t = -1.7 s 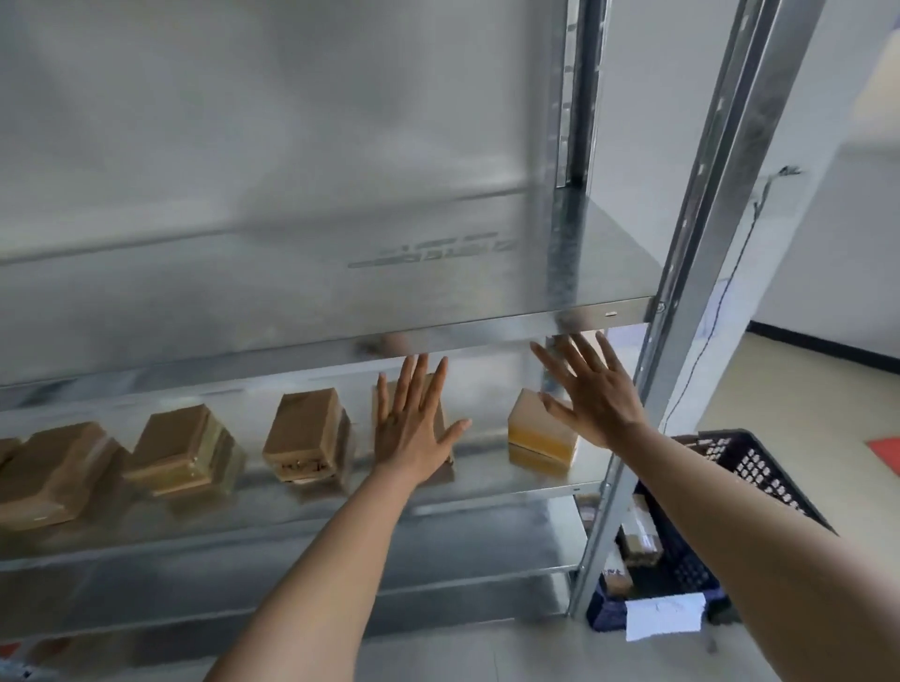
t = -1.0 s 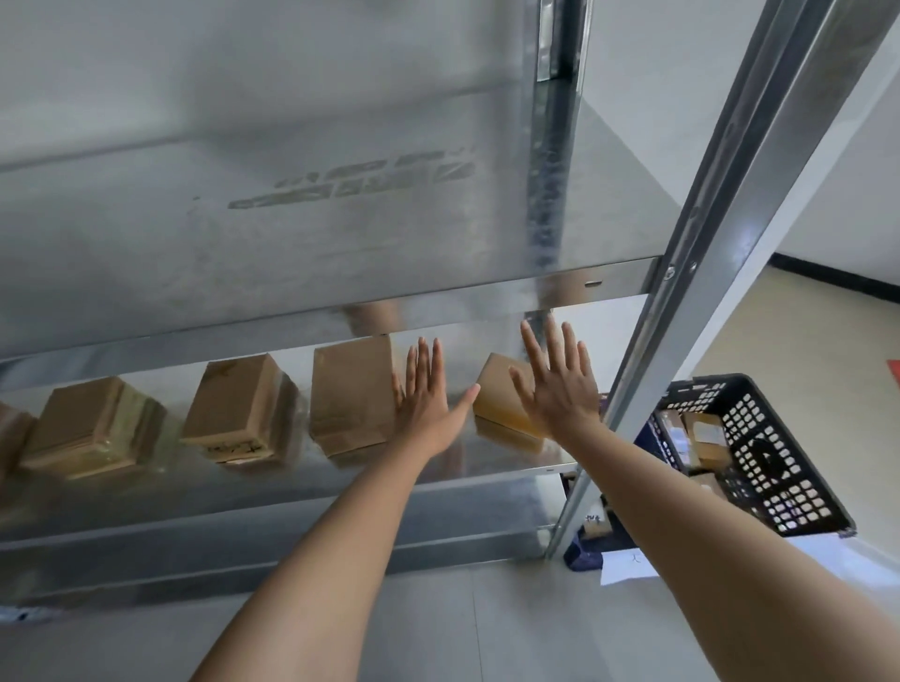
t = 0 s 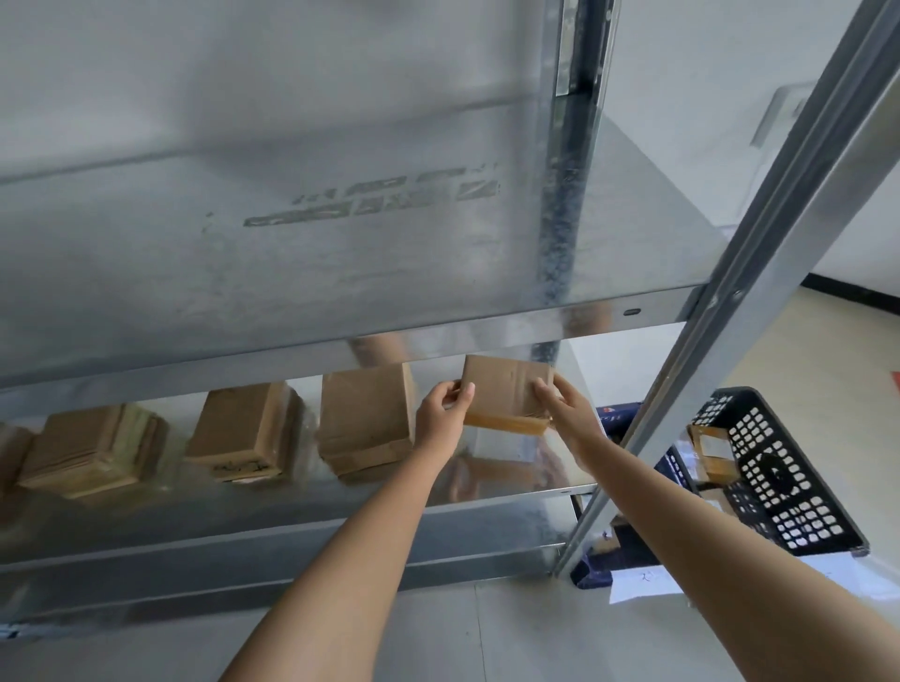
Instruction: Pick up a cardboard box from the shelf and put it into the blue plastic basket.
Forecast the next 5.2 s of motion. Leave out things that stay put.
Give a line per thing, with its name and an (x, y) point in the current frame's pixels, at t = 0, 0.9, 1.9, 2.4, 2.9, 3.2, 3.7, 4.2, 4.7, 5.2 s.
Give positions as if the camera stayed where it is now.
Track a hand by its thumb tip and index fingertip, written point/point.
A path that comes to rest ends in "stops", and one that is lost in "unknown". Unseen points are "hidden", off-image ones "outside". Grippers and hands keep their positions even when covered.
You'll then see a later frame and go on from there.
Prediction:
small flat cardboard box with yellow tape and white label: (506, 392) (425, 388) (413, 411) (427, 399) (420, 409) (446, 406) (486, 442) (557, 571) outside outside
left hand: (470, 385)/(464, 388) (392, 367)/(375, 374) (378, 382)/(370, 393) (371, 388)/(370, 385) (366, 394)/(360, 386) (389, 393)/(379, 383) (416, 422)/(406, 399) (466, 514)/(464, 468) (842, 665)/(773, 579) outside
right hand: (531, 382)/(535, 377) (464, 382)/(477, 343) (456, 398)/(460, 372) (472, 368)/(474, 348) (469, 377)/(467, 358) (494, 374)/(487, 354) (541, 409)/(531, 371) (662, 558)/(629, 462) outside outside

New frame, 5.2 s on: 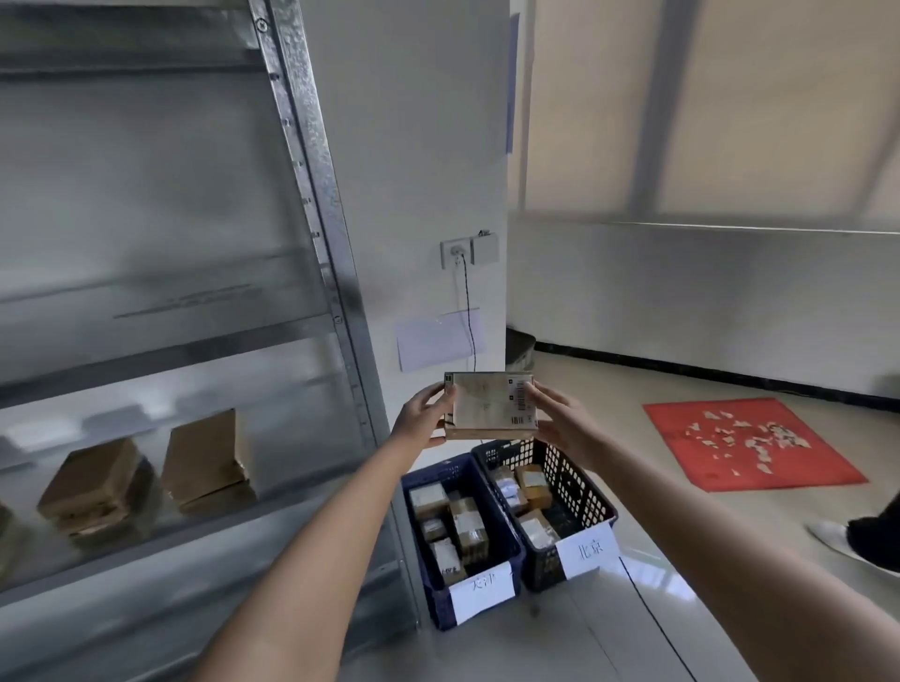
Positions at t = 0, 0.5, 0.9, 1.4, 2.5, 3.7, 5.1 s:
small flat cardboard box with yellow tape and white label: (489, 404) (522, 386) (520, 348) (501, 341) (505, 448) (478, 540) (491, 573)
left hand: (454, 386)/(449, 383) (486, 371)/(479, 373) (492, 341)/(487, 345) (470, 337)/(464, 342) (477, 446)/(466, 448) (465, 545)/(464, 550) (477, 584)/(475, 587)
right hand: (523, 388)/(521, 380) (547, 372)/(541, 372) (544, 341)/(543, 341) (518, 332)/(514, 334) (511, 434)/(503, 434) (488, 529)/(487, 539) (504, 559)/(499, 570)

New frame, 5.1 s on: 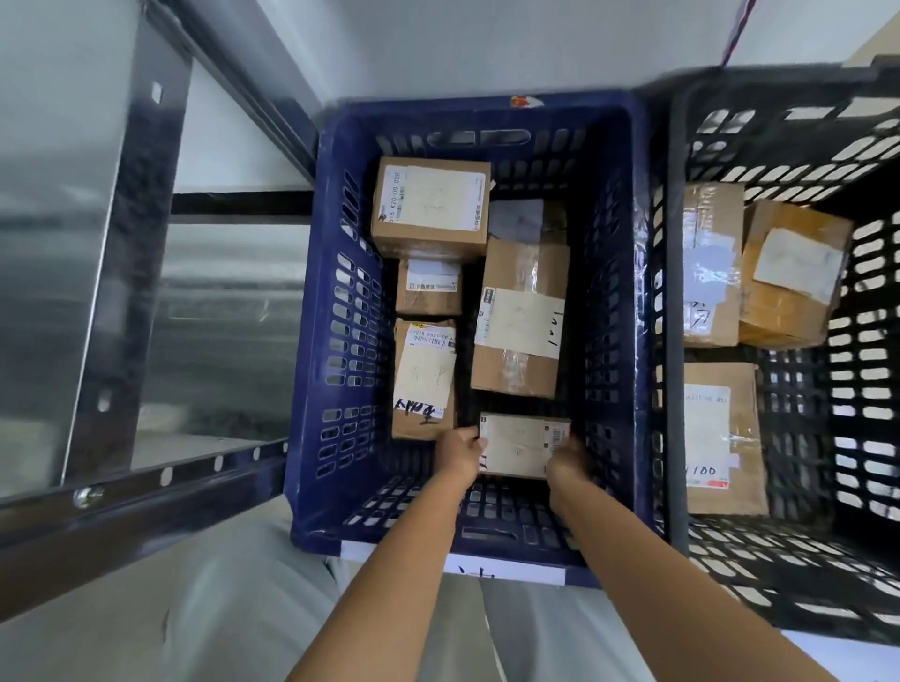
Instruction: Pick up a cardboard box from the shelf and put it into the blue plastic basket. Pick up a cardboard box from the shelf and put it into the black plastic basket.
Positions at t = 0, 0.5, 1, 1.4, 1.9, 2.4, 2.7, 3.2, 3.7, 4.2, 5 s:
small flat cardboard box with yellow tape and white label: (523, 446) (522, 446) (503, 439) (507, 434) (502, 460) (502, 460) (502, 460) (502, 460) (502, 460) (502, 460) hidden
left hand: (481, 442)/(478, 433) (485, 438)/(485, 430) (467, 430)/(465, 425) (472, 420)/(456, 407) (413, 396)/(414, 378) (291, 595)/(61, 459) unknown
right hand: (572, 434)/(547, 437) (568, 437)/(556, 427) (538, 437)/(533, 432) (535, 416)/(554, 404) (527, 377)/(566, 364) (425, 500)/(532, 320) unknown

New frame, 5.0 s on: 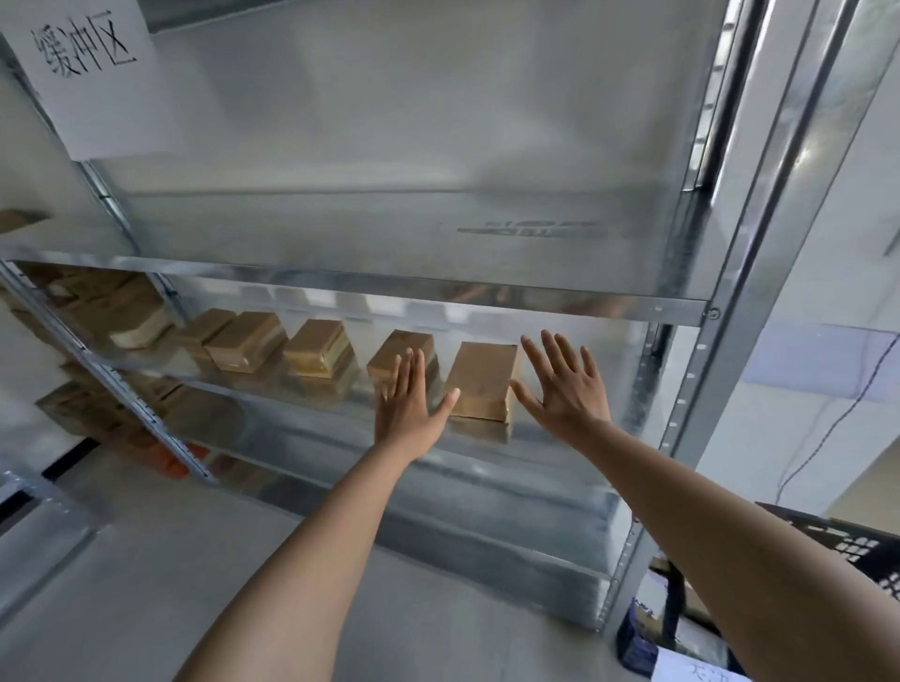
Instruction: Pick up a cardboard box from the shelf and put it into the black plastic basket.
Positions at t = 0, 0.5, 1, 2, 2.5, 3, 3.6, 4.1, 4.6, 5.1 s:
larger cardboard box with blue and white label: (481, 381) (481, 381) (481, 381) (482, 380) (475, 364) (466, 351) (456, 348) (464, 351) stops
left hand: (455, 389)/(416, 347) (451, 354)/(429, 342) (450, 367)/(438, 365) (454, 369)/(460, 380) (451, 348)/(444, 357) (448, 352)/(434, 334) (440, 339)/(428, 329) (452, 330)/(443, 340) (453, 320)/(456, 357) (452, 338)/(454, 345)
right hand: (514, 379)/(527, 333) (502, 356)/(528, 331) (496, 379)/(522, 372) (499, 374)/(510, 374) (502, 355)/(504, 353) (493, 336)/(501, 338) (468, 341)/(497, 344) (488, 347)/(494, 336) (469, 356)/(487, 344) (470, 344)/(480, 341)

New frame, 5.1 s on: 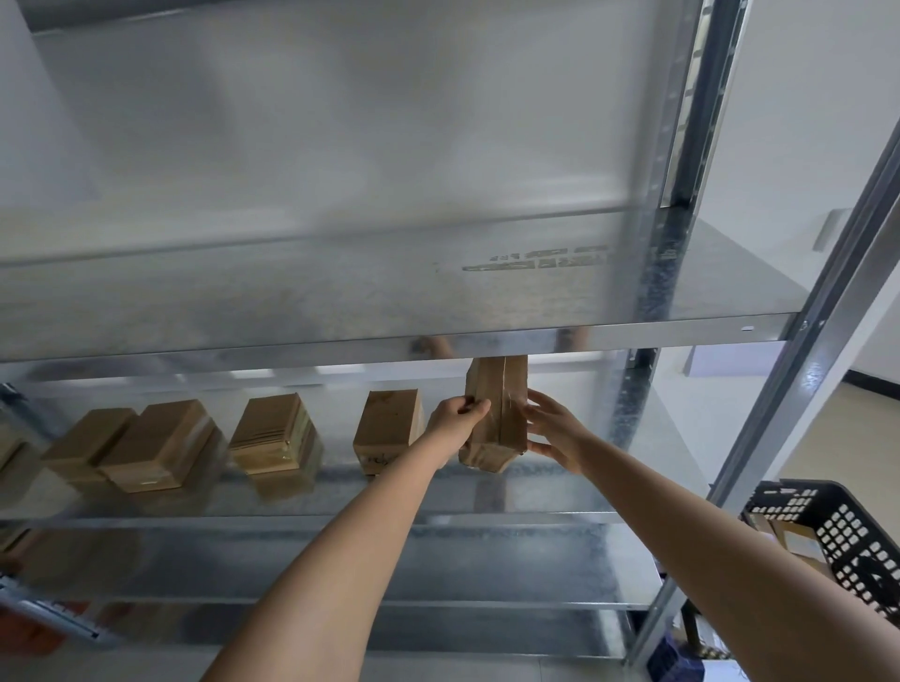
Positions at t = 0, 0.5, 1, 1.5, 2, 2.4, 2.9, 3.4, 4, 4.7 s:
larger cardboard box with blue and white label: (495, 412) (487, 413) (495, 418) (488, 413) (492, 412) (506, 413) (549, 416) (599, 429) (691, 466) outside
left hand: (488, 397)/(481, 403) (476, 404)/(456, 371) (470, 403)/(463, 374) (476, 396)/(446, 391) (467, 403)/(450, 394) (478, 411)/(458, 395) (520, 412)/(498, 394) (569, 422)/(554, 399) (653, 449)/(637, 419) (893, 528)/(870, 474)
right hand: (514, 400)/(513, 392) (505, 400)/(512, 386) (504, 407)/(539, 404) (525, 401)/(525, 394) (527, 405)/(529, 390) (544, 416)/(549, 391) (588, 419)/(586, 400) (643, 439)/(644, 422) (744, 497)/(752, 468) outside

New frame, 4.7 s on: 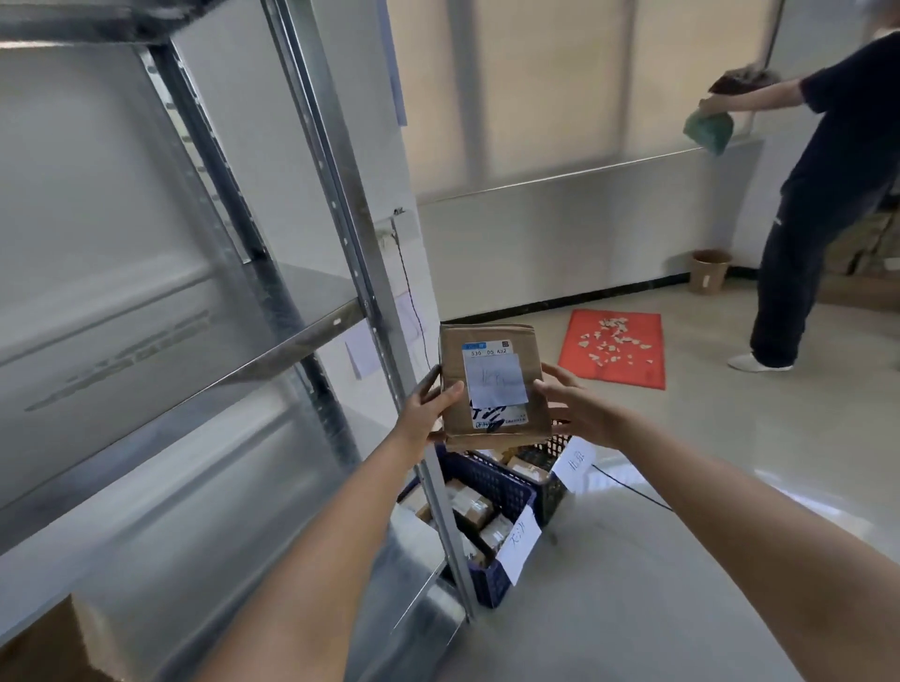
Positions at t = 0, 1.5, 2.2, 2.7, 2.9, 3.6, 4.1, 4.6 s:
larger cardboard box with blue and white label: (494, 385) (568, 280) (522, 271) (530, 268) (543, 276) (539, 293) (547, 304) (573, 301)
left hand: (463, 386)/(446, 366) (550, 280)/(537, 275) (508, 271)/(491, 271) (522, 266)/(499, 272) (536, 275)/(514, 279) (533, 292)/(514, 294) (546, 303)/(522, 312) (575, 299)/(551, 307)
right hand: (529, 387)/(531, 368) (592, 276)/(587, 269) (544, 264)/(538, 260) (548, 258)/(536, 258) (560, 266)/(546, 267) (556, 285)/(543, 285) (563, 295)/(547, 297) (586, 292)/(568, 294)

